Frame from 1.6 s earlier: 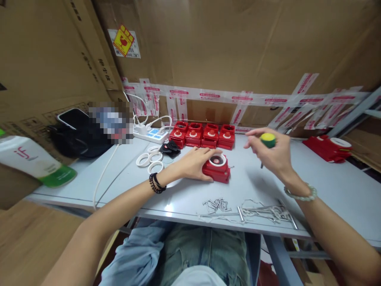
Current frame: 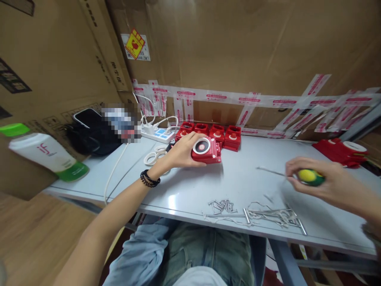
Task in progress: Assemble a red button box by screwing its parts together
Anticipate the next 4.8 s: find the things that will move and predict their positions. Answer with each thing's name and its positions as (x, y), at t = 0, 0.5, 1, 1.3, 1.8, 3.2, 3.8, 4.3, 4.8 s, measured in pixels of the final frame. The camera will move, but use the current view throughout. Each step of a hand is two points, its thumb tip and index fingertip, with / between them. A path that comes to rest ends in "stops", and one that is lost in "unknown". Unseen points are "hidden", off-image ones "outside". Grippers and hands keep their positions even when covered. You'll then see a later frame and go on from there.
red button box with white ring: (205, 150) (208, 155) (211, 163) (217, 172) stops
green and yellow screwdriver: (308, 178) (307, 203) (301, 201) (290, 158) (255, 152) (243, 153) (244, 153) (245, 153) (242, 151)
thin grey string: (273, 172) (283, 197) (283, 195) (286, 197) stops
left hand: (206, 165)/(208, 140) (208, 171)/(211, 144) (211, 178)/(216, 151) (221, 189)/(225, 157) (226, 186)/(228, 159) stops
right hand: (290, 180)/(292, 178) (295, 207)/(295, 212) (287, 206)/(289, 205) (279, 140)/(276, 156) (248, 136)/(253, 150) (228, 145)/(247, 145) (236, 144)/(244, 143) (238, 151)/(236, 144) (238, 154)/(238, 146)

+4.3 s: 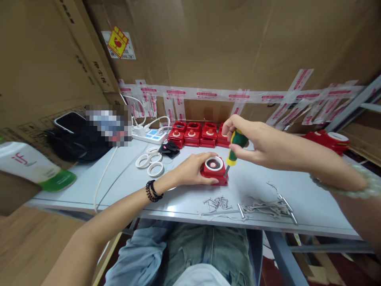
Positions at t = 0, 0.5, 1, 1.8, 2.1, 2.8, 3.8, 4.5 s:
green and yellow screwdriver: (234, 149) (231, 147) (234, 146) (235, 146) (236, 146) (238, 144) (238, 144) (241, 142)
left hand: (219, 183)/(221, 158) (218, 183)/(221, 158) (218, 182)/(221, 157) (230, 166)/(230, 155) (244, 167)/(233, 160) (237, 161)/(234, 154) (231, 175)/(230, 165) (229, 176)/(223, 172)
right hand: (228, 148)/(225, 141) (228, 151)/(227, 143) (228, 145)/(231, 132) (229, 147)/(227, 137) (224, 147)/(234, 132) (226, 151)/(231, 127) (229, 150)/(236, 123) (233, 151)/(238, 122)

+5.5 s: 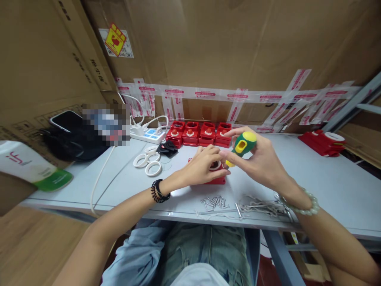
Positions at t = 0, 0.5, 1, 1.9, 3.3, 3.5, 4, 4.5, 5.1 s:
green and yellow screwdriver: (239, 149) (232, 143) (238, 144) (264, 131) (239, 136) (239, 136) (234, 136) (228, 136) (233, 137)
left hand: (231, 173)/(225, 168) (230, 168)/(223, 168) (224, 177)/(221, 173) (226, 210)/(224, 208) (216, 185)/(217, 162) stops
right hand: (221, 155)/(225, 137) (224, 149)/(228, 132) (225, 148)/(231, 126) (252, 124)/(260, 111) (231, 133)/(242, 121) (231, 132)/(245, 123) (223, 132)/(234, 126) (220, 137)/(221, 129) (230, 132)/(227, 125)

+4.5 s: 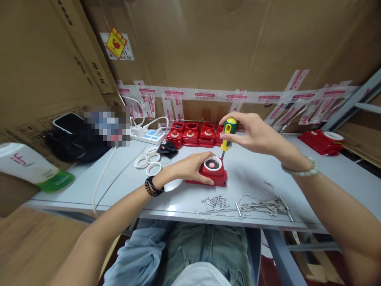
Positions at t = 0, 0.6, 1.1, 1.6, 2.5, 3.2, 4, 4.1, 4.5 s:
right hand: (219, 137)/(221, 129) (229, 132)/(226, 125) (226, 141)/(223, 129) (227, 135)/(226, 128) (221, 128)/(228, 130) (222, 135)/(223, 125) (222, 132)/(225, 126) (224, 130)/(225, 123) (229, 137)/(224, 125)

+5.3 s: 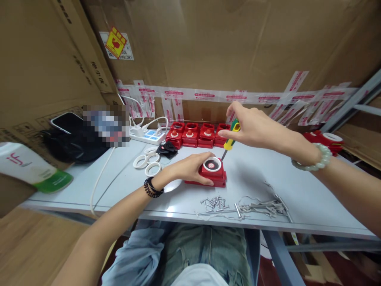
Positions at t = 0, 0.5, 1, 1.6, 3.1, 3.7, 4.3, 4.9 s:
red button box with white ring: (210, 172) (210, 172) (210, 172) (206, 171) (221, 169) stops
green and yellow screwdriver: (231, 137) (230, 136) (251, 126) (260, 145) (215, 136) (207, 144) (210, 140) (210, 139)
left hand: (214, 186)/(217, 164) (214, 185)/(217, 164) (219, 183)/(220, 155) (221, 201)/(219, 197) (218, 185)/(204, 169) (217, 184)/(206, 168) (217, 185)/(213, 167) (216, 185)/(212, 167)
right hand: (222, 134)/(229, 121) (222, 133)/(226, 126) (245, 120)/(250, 110) (254, 132)/(260, 121) (213, 126)/(213, 123) (195, 124)/(209, 128) (202, 136)/(205, 128) (204, 129)/(209, 125)

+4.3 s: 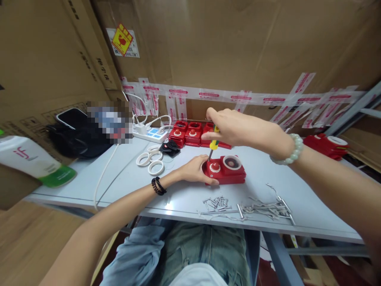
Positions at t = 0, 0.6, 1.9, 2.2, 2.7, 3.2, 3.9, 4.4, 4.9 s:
green and yellow screwdriver: (214, 140) (215, 139) (214, 139) (215, 139) (214, 140) (215, 137) (213, 132) stops
left hand: (220, 185)/(216, 167) (219, 185)/(215, 167) (220, 185)/(216, 167) (219, 185)/(216, 167) (217, 174)/(217, 151) (218, 146)/(214, 138) (217, 145)/(213, 141) (220, 146)/(212, 141) (218, 143)/(215, 139)
right hand: (207, 135)/(210, 128) (209, 129)/(214, 125) (214, 141)/(205, 125) (212, 134)/(207, 123) (210, 133)/(204, 126) (202, 127)/(205, 119) (206, 129)/(212, 125) (209, 134)/(212, 124) (210, 134)/(208, 117)

